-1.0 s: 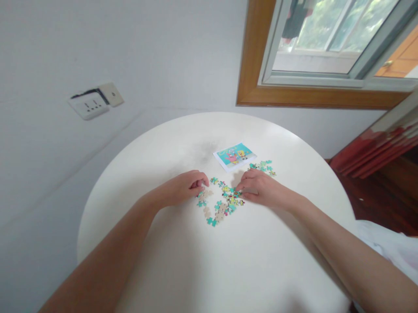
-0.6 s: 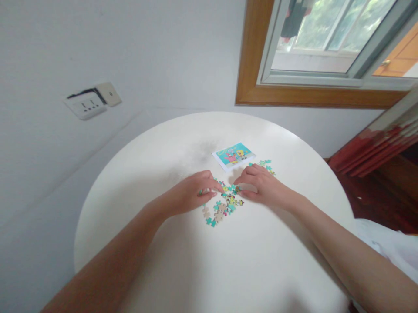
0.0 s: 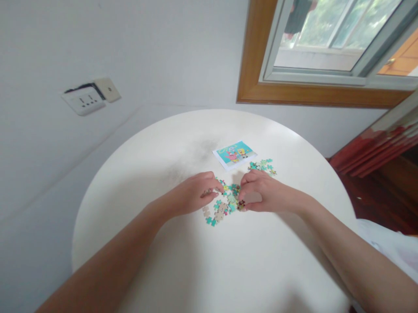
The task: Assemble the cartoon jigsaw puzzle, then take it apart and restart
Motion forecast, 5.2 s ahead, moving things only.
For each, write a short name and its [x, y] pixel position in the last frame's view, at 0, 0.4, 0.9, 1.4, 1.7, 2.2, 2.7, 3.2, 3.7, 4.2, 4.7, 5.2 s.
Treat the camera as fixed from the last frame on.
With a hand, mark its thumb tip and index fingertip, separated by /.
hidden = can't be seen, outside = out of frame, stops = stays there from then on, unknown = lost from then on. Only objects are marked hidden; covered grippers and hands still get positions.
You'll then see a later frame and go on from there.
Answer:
teal jigsaw piece: hidden [231, 196] [251, 168] [263, 159] hidden hidden hidden hidden hidden hidden hidden hidden
pale green jigsaw piece: hidden hidden hidden hidden hidden hidden [236, 193] [228, 196] [231, 190] [237, 183] [236, 183] [235, 187]
left hand: [215, 193]/[222, 194] [215, 192]/[220, 194] [216, 192]/[220, 194] [215, 191]/[220, 193] [218, 197]/[224, 196] [220, 210]/[223, 206] [217, 199]/[214, 199] [228, 199]/[221, 201] [220, 187]/[212, 197] [218, 187]/[214, 196] [220, 188]/[216, 196] [220, 186]/[212, 195]
right hand: [242, 206]/[239, 202] [237, 199]/[230, 195] [253, 175]/[251, 175] [262, 159]/[261, 162] [250, 183]/[243, 185] [235, 212]/[229, 209] [241, 197]/[236, 193] [230, 202]/[228, 196] [233, 197]/[228, 187] [243, 183]/[236, 186] [244, 183]/[238, 187] [240, 188]/[237, 192]

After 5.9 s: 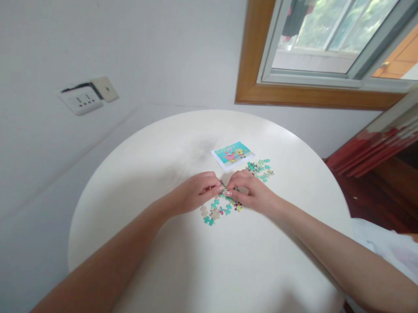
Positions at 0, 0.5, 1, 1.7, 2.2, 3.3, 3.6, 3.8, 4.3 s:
pale green jigsaw piece: [227, 191] [266, 164] hidden hidden hidden hidden hidden hidden hidden
pink patterned jigsaw piece: hidden hidden hidden hidden hidden [221, 215] [227, 202] [228, 200] [226, 204]
left hand: [221, 188]/[213, 197] [214, 185]/[215, 189] [211, 184]/[213, 186] [194, 194]/[199, 189] [192, 199]/[197, 193] [189, 201]/[194, 198] [193, 200]/[194, 198] stops
right hand: [226, 194]/[226, 196] [265, 163]/[265, 167] [245, 193]/[243, 197] [243, 205]/[243, 209] [237, 198]/[229, 196] [225, 223]/[221, 215] [229, 206]/[227, 206] [230, 201]/[229, 204] [225, 204]/[228, 209]

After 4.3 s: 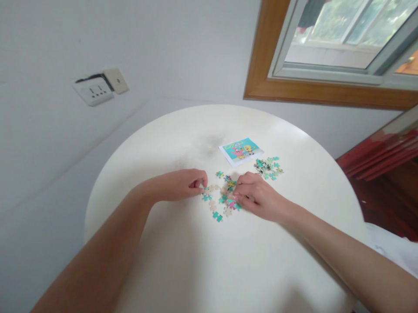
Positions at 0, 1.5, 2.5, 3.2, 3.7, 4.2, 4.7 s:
left hand: [200, 190]/[201, 191] [201, 191]/[203, 184] [216, 184]/[215, 180] [214, 176]/[217, 174] [219, 178]/[219, 179] [223, 182]/[231, 177] [217, 185]/[222, 182]
right hand: [233, 199]/[235, 204] [237, 182]/[230, 176] [244, 179]/[231, 168] [250, 177]/[237, 170] [252, 182]/[242, 181] [250, 187]/[243, 185] [251, 189]/[247, 186]

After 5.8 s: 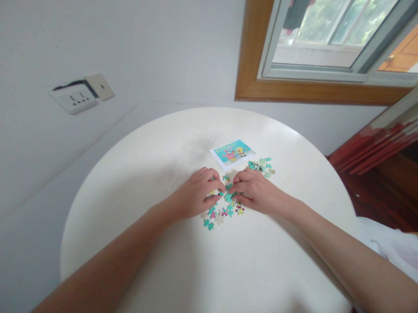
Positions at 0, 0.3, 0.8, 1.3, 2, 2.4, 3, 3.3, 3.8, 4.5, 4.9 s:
larger pile of colorful jigsaw pieces: [223, 206] [223, 206] [223, 206] [223, 206] [213, 195] [208, 193] [191, 173] [186, 174] [178, 175] [176, 176] [175, 178]
teal edge jigsaw piece: hidden hidden [241, 188] [240, 186] [251, 164] [244, 167] [251, 161] [255, 157] [265, 153] hidden hidden
left hand: [218, 196]/[224, 193] [216, 195]/[223, 193] [217, 194]/[222, 192] [205, 181]/[214, 175] [248, 208]/[258, 195] [241, 206]/[248, 190] [209, 182]/[216, 179] [205, 175]/[209, 174] [218, 199]/[227, 188] [205, 181]/[200, 165] [205, 181]/[201, 164]
right hand: [235, 198]/[229, 196] [238, 195]/[235, 196] [241, 187]/[240, 189] [250, 205]/[239, 194] [254, 168]/[249, 167] [250, 172]/[242, 169] [256, 165]/[248, 164] [260, 161]/[253, 161] [269, 154]/[263, 155] [261, 160]/[263, 153] [252, 166]/[258, 156]

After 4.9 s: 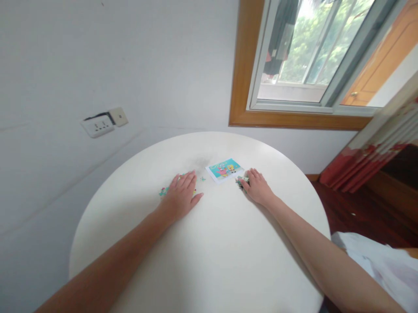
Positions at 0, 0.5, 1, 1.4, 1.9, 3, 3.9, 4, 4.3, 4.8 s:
smaller pile of green jigsaw pieces: [244, 184] [241, 190] [227, 211] [222, 221] [222, 221] [228, 220] [225, 215] stops
yellow-green jigsaw piece: hidden hidden [260, 188] [260, 188] [260, 188] [251, 200] [240, 203] hidden hidden hidden
left hand: [200, 193]/[198, 178] [201, 193]/[201, 178] [201, 194]/[205, 179] [201, 194]/[206, 180] [201, 194]/[206, 180] [225, 217]/[236, 205] [219, 208]/[223, 208] [216, 208]/[220, 208] [214, 218]/[220, 210] [214, 213]/[216, 213]
right hand: [241, 180]/[247, 172] [237, 193]/[241, 181] [224, 217]/[224, 199] [225, 205]/[230, 186] [213, 222]/[214, 205] [257, 204]/[250, 203] [247, 201]/[239, 203] [249, 196]/[240, 198] [249, 196]/[240, 196] [243, 199]/[234, 198]

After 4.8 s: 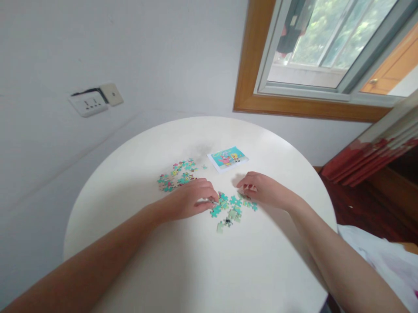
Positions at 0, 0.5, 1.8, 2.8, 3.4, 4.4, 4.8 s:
teal jigsaw piece: hidden hidden hidden hidden [212, 209] [211, 184] [211, 184]
left hand: [215, 204]/[216, 204] [209, 200]/[212, 198] [208, 203]/[212, 202] [209, 228]/[208, 217] [213, 214]/[209, 212] [209, 184]/[214, 182] [208, 185]/[211, 180]
right hand: [246, 191]/[237, 189] [243, 199]/[232, 203] [233, 204]/[222, 203] [233, 207]/[226, 209] [227, 203]/[217, 201] [234, 196]/[226, 199] [238, 178]/[227, 171]

